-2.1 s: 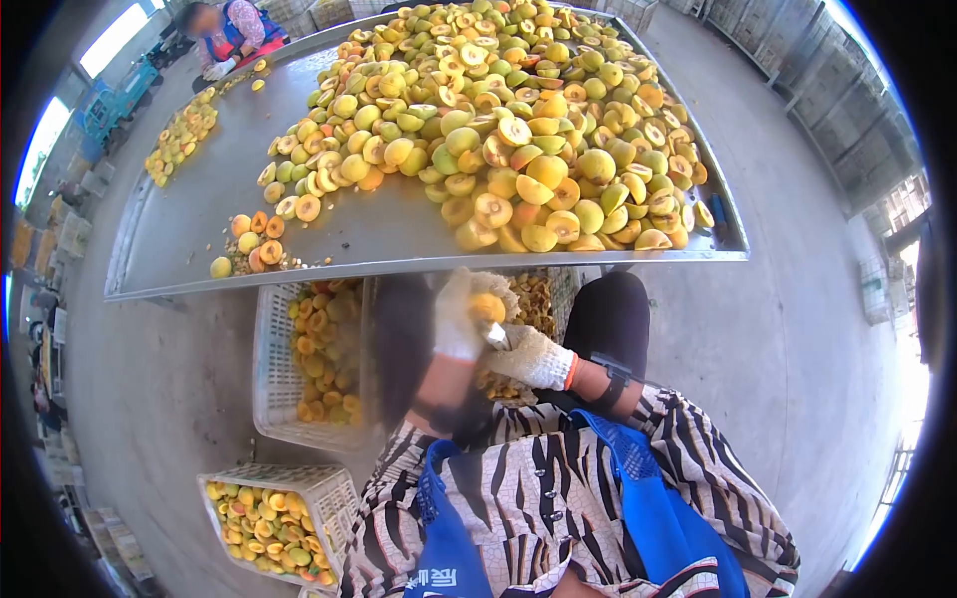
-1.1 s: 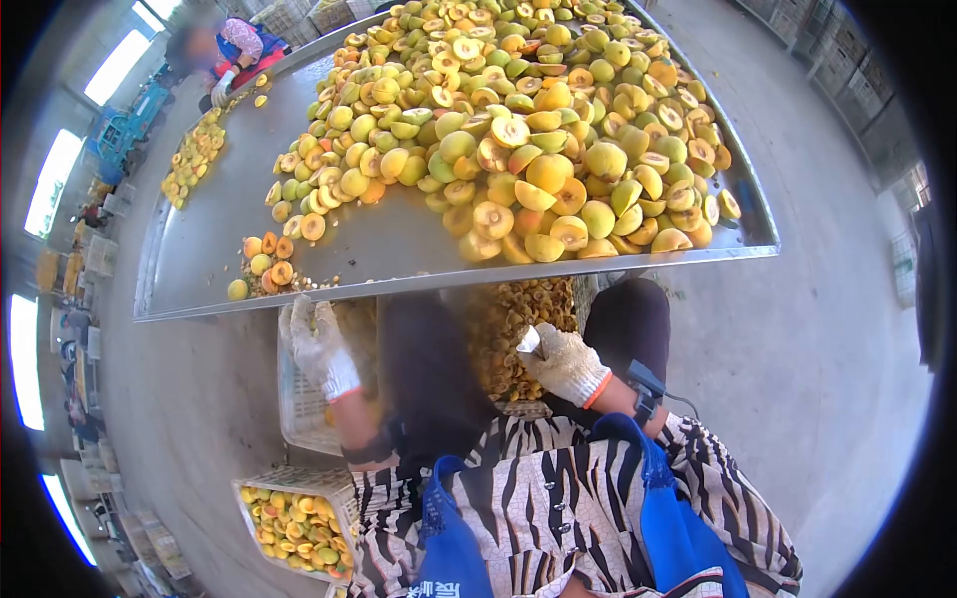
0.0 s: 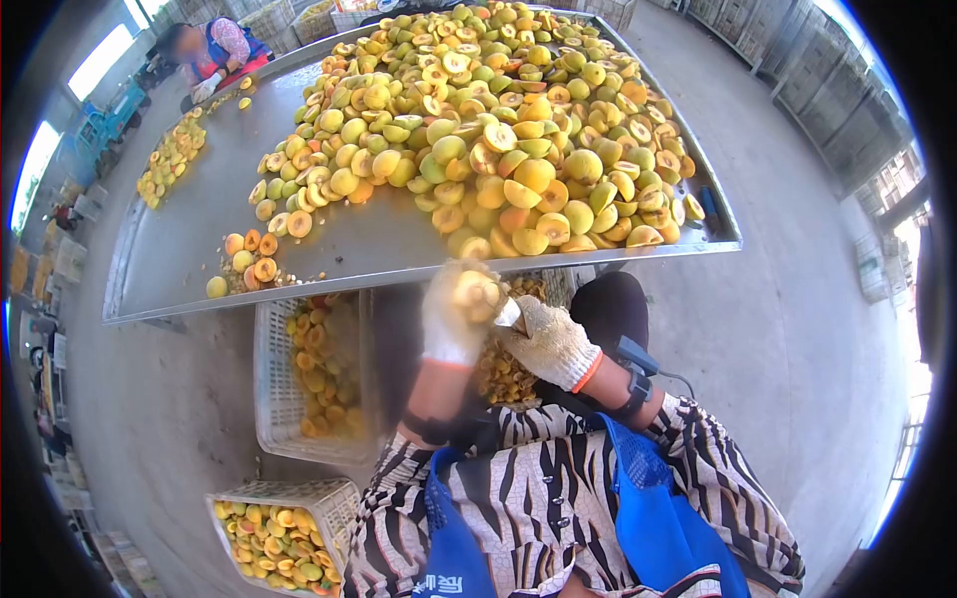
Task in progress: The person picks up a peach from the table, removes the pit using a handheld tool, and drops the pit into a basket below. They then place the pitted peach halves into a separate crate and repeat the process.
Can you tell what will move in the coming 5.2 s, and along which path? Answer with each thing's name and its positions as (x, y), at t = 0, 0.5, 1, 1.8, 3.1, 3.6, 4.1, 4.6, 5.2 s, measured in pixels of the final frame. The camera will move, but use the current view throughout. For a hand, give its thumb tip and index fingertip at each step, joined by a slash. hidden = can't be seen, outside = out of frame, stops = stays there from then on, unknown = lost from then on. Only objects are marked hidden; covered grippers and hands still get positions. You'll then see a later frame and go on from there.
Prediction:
metal pitting tool with white handle: (508, 314) (506, 336) (510, 339) (515, 365) (529, 303) (511, 326) (497, 338) (507, 341) (508, 365)
yellow peach half: (476, 295) (490, 312) (496, 314) (506, 346) hidden hidden hidden hidden hidden
yellow peach half: (474, 250) (474, 250) (474, 250) (474, 250) (434, 249) (459, 310) (477, 322) (487, 321) (494, 346)
left hand: (450, 262)/(474, 267) (462, 279)/(485, 287) (476, 282)/(491, 290) (508, 313)/(520, 322) (412, 236)/(426, 233) (422, 276)/(453, 282) (436, 283)/(474, 294) (448, 283)/(487, 294) (481, 298)/(502, 310)
right hand: (499, 334)/(515, 314) (498, 356)/(507, 335) (502, 361)/(498, 352) (517, 393)/(509, 394) (521, 320)/(531, 310) (488, 347)/(497, 338) (500, 361)/(505, 344) (495, 363)/(492, 353) (505, 401)/(503, 403)

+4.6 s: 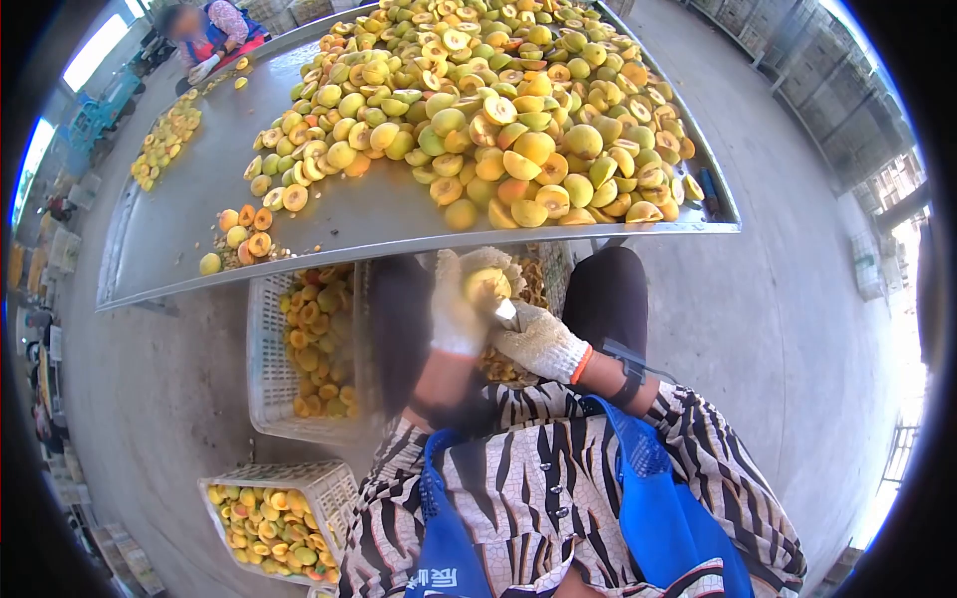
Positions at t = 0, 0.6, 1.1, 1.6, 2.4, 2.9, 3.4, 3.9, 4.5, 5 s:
metal pitting tool with white handle: (505, 311) (507, 335) (517, 307) (525, 299) (497, 285) (493, 300) (508, 300) (502, 341) (496, 316) (501, 328)
yellow peach half: (486, 289) (493, 315) (378, 279) hidden hidden hidden hidden hidden hidden hidden
yellow-green peach half: (461, 214) (461, 214) (461, 214) (449, 185) (465, 270) (469, 286) (464, 282) (453, 284) (477, 295) (489, 303)
left hand: (446, 250)/(486, 263) (480, 266)/(500, 279) (362, 259)/(363, 244) (482, 214)/(454, 187) (441, 241)/(462, 242) (446, 256)/(458, 254) (433, 256)/(458, 252) (426, 262)/(444, 254) (445, 266)/(468, 271) (469, 272)/(489, 275)
right hand: (493, 334)/(491, 323) (504, 372)/(502, 374) (506, 336)/(516, 338) (517, 314)/(520, 310) (489, 305)/(501, 293) (492, 323)/(505, 307) (499, 322)/(512, 305) (509, 363)/(512, 349) (499, 331)/(491, 319) (490, 356)/(487, 360)

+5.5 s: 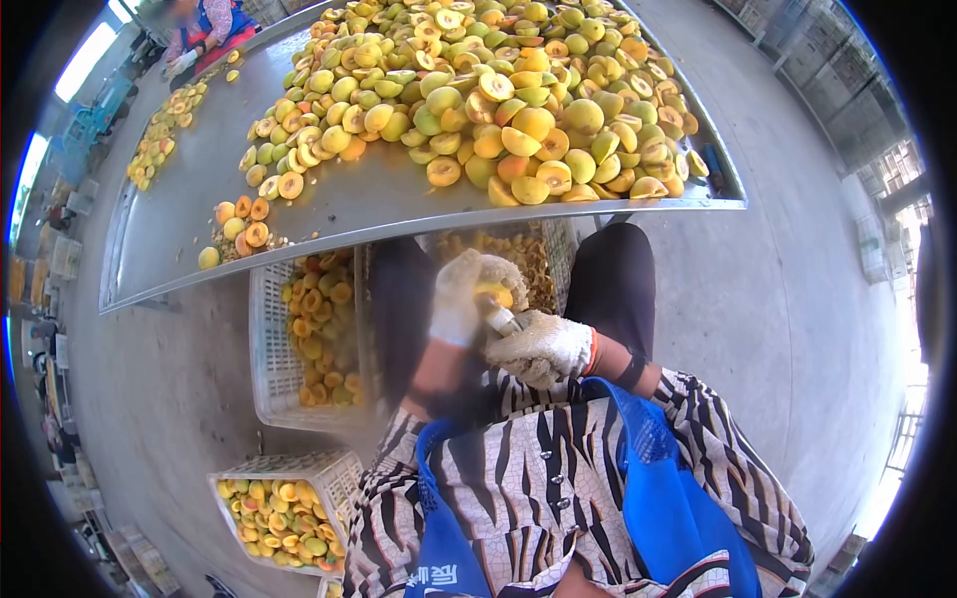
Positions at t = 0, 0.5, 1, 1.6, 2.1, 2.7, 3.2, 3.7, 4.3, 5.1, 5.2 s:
metal pitting tool with white handle: (501, 320) (507, 323) (527, 271) (523, 283) (500, 284) (504, 300) (504, 323) (524, 318) (530, 276) (512, 289) (511, 291)
yellow peach half: (443, 170) (443, 170) (443, 170) (418, 156) (437, 255) (485, 275) (501, 294) (496, 285) hidden hidden hidden
yellow peach half: hidden hidden hidden hidden (482, 169) (482, 169) (482, 169) (482, 169) (513, 143) (481, 271) (484, 275)
left hand: (464, 255)/(490, 271) (487, 264)/(497, 264) (298, 251)/(273, 250) (454, 171)/(422, 153) (412, 225)/(434, 217) (448, 239)/(480, 243) (482, 251)/(500, 255) (476, 244)/(496, 253) (526, 145)/(491, 119) (465, 246)/(483, 236) (472, 254)/(485, 241)
right hand: (500, 339)/(500, 355) (510, 323)/(509, 345) (522, 295)/(521, 299) (516, 316)/(518, 311) (487, 305)/(496, 296) (493, 326)/(495, 302) (499, 347)/(496, 345) (533, 348)/(516, 351) (521, 303)/(521, 302) (508, 310)/(519, 294) (508, 313)/(517, 297)

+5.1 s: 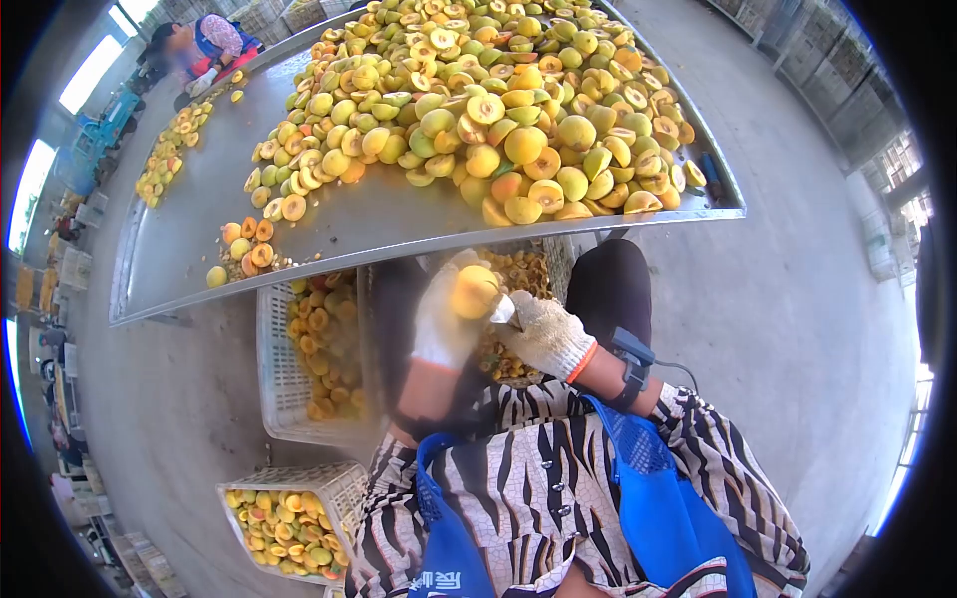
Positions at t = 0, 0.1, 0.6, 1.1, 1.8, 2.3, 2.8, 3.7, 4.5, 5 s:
metal pitting tool with white handle: (502, 309) (500, 312) (508, 330) (512, 322) (529, 319) (531, 295) (536, 300) (515, 292) (503, 307) (502, 310)
yellow peach half: (474, 292) (477, 295) (496, 299) (503, 289) (439, 315) hidden hidden hidden hidden hidden
yellow peach half: (476, 190) (476, 190) (476, 190) (476, 190) (476, 190) (476, 190) (472, 192) (459, 258) (478, 283) (484, 285)
left hand: (455, 270)/(473, 259) (462, 277)/(476, 263) (477, 278)/(488, 272) (477, 273)/(490, 261) (424, 283)/(439, 279) (478, 205)/(448, 190) (483, 198)/(466, 200) (423, 233)/(455, 227) (457, 266)/(462, 254) (466, 272)/(468, 263)
right hand: (498, 330)/(510, 314) (498, 333)/(507, 317) (508, 347)/(506, 338) (501, 350)/(503, 356) (531, 329)/(538, 356) (522, 320)/(521, 326) (524, 326)/(519, 335) (498, 310)/(506, 297) (497, 326)/(502, 311) (500, 330)/(502, 315)

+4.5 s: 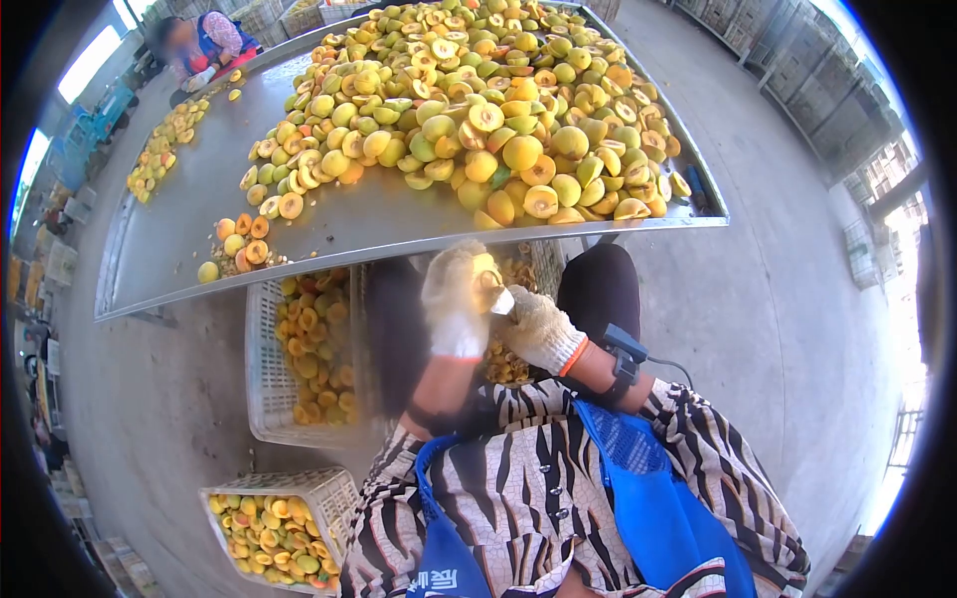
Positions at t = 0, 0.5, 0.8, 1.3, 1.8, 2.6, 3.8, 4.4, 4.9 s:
metal pitting tool with white handle: (502, 302) (501, 306) (502, 305) (507, 314) (499, 323) (496, 336) (535, 293) (485, 280) (481, 302)
yellow peach half: (483, 275) (486, 279) (486, 279) (500, 282) (494, 297) (494, 315) hidden hidden hidden
yellow peach half: (487, 220) (487, 220) (487, 220) (487, 220) (487, 220) (487, 220) (475, 214) (461, 263) (461, 278)
left hand: (463, 258)/(467, 247) (469, 266)/(471, 258) (463, 266)/(467, 255) (486, 267)/(489, 256) (475, 263)/(494, 270) (497, 303)/(499, 289) (476, 205)/(457, 195) (431, 230)/(463, 233) (423, 243)/(458, 250)
right hand: (498, 320)/(501, 307) (499, 325)/(500, 311) (490, 322)/(495, 306) (495, 338)/(483, 329) (488, 350)/(486, 355) (499, 342)/(506, 354) (530, 318)/(522, 328) (480, 301)/(487, 281) (486, 319)/(484, 313)

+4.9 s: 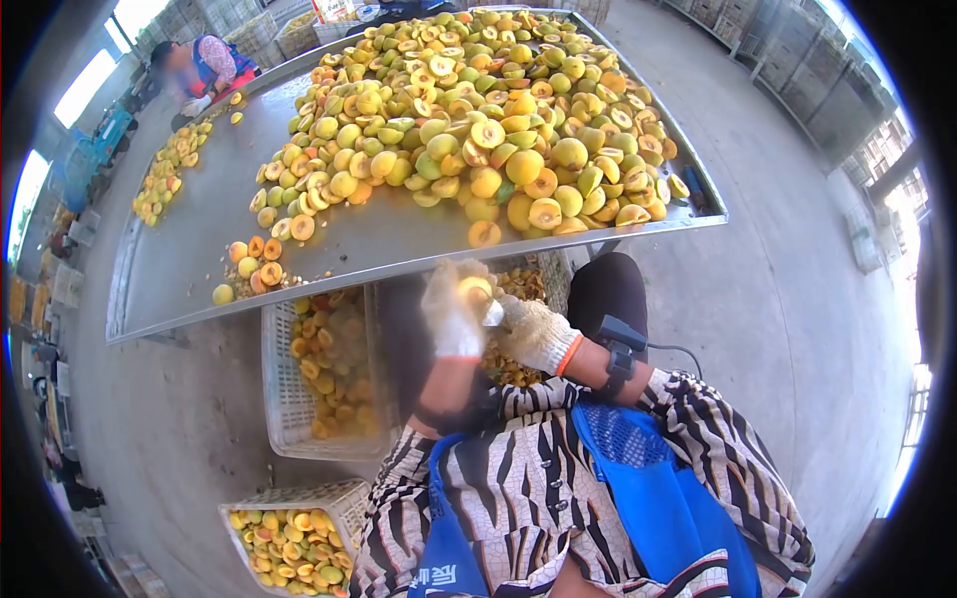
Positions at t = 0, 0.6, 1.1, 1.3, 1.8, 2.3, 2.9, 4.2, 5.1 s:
metal pitting tool with white handle: (493, 314) (513, 322) (502, 327) (490, 331) (508, 308) (533, 274) (531, 275) (508, 309) (503, 319)
yellow peach half: (474, 293) (501, 301) (486, 305) (469, 312) (479, 284) hidden hidden hidden hidden
orange-yellow peach half: (483, 233) (483, 233) (483, 233) (483, 233) (483, 233) (483, 233) (457, 258) (490, 295) (491, 300)
left hand: (436, 262)/(470, 266) (465, 263)/(494, 267) (477, 260)/(498, 276) (463, 267)/(486, 282) (448, 243)/(460, 250) (468, 228)/(441, 214) (451, 232)/(461, 225) (463, 255)/(490, 264) (470, 252)/(499, 274)
right hand: (498, 329)/(497, 324) (511, 344)/(507, 331) (491, 352)/(489, 346) (494, 364)/(483, 354) (501, 325)/(492, 323) (518, 295)/(526, 299) (518, 288)/(525, 285) (507, 330)/(509, 314) (500, 340)/(501, 348)

